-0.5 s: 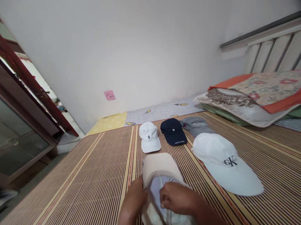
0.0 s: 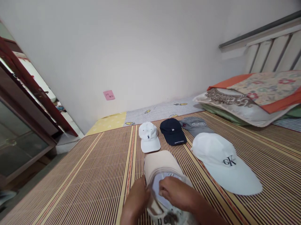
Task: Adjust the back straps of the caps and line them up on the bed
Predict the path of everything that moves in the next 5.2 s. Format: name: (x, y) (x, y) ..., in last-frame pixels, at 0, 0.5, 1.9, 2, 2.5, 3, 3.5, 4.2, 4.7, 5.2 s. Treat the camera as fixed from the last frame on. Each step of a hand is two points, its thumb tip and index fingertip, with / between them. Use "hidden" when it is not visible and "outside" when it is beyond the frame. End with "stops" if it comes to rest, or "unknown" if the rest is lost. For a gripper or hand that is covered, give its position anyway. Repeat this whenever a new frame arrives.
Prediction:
beige baseball cap: (166, 187) (166, 184) (166, 188) (167, 191) (169, 188) (171, 192) stops
left hand: (148, 188)/(153, 184) (149, 182)/(151, 182) (159, 197)/(157, 197) (161, 197)/(158, 194) (158, 189)/(157, 191) (157, 192)/(157, 193) (156, 189)/(156, 191) (159, 188)/(159, 190) (161, 189)/(161, 189) (161, 189)/(160, 194)
right hand: (163, 197)/(162, 200) (159, 215)/(158, 219) (175, 183)/(168, 181) (175, 186)/(167, 182) (177, 181)/(168, 170) (175, 193)/(170, 190) (174, 185)/(174, 187) (170, 186)/(174, 193) (170, 188)/(174, 193) (170, 189)/(175, 194)

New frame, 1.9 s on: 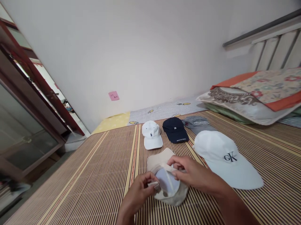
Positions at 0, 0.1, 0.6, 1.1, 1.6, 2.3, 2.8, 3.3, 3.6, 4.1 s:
left hand: (161, 186)/(158, 187) (162, 185)/(160, 184) (160, 179)/(158, 182) (158, 181)/(158, 183) (158, 179)/(157, 181) (160, 178)/(161, 181) (162, 179)/(162, 180) (162, 178)/(161, 184) (161, 175)/(162, 182) (162, 175)/(162, 181)
right hand: (175, 174)/(168, 172) (175, 176)/(167, 172) (176, 170)/(169, 161) (175, 182)/(170, 180) (174, 175)/(174, 177) (171, 177)/(174, 182) (171, 178)/(174, 182) (170, 179)/(175, 184) (171, 181)/(176, 185) (173, 182)/(175, 184)

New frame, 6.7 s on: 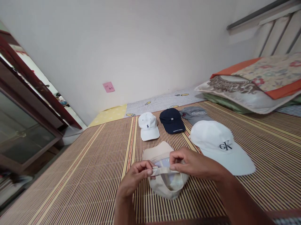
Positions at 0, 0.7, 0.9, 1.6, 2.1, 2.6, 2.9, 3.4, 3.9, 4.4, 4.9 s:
left hand: (153, 171)/(152, 177) (156, 171)/(152, 177) (155, 173)/(153, 178) (153, 172)/(149, 175) (149, 172)/(143, 175) (148, 176)/(143, 176) (152, 176)/(147, 177) (154, 178)/(148, 178) (154, 176)/(147, 178) (150, 173)/(147, 177) (148, 174)/(144, 178)
right hand: (172, 169)/(174, 171) (161, 178)/(162, 176) (163, 176)/(162, 175) (178, 174)/(173, 170) (171, 168)/(173, 171) (170, 168)/(171, 171) (166, 174)/(162, 168) (156, 180)/(156, 180) (157, 180)/(156, 180) (154, 180)/(152, 179) (154, 180)/(154, 177)

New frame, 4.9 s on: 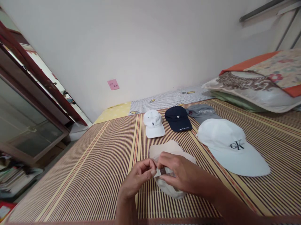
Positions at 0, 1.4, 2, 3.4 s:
beige baseball cap: (171, 169) (170, 170) (171, 170) (165, 171)
left hand: (156, 170)/(152, 174) (162, 178)/(160, 176) (162, 173)/(158, 175) (143, 169)/(148, 164)
right hand: (163, 176)/(163, 174) (179, 173)/(180, 174) (179, 169)/(179, 171) (192, 153)/(174, 147)

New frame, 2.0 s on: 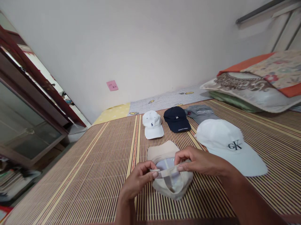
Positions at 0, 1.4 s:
left hand: (160, 174)/(157, 176) (142, 170)/(147, 165)
right hand: (177, 170)/(177, 172) (191, 154)/(173, 148)

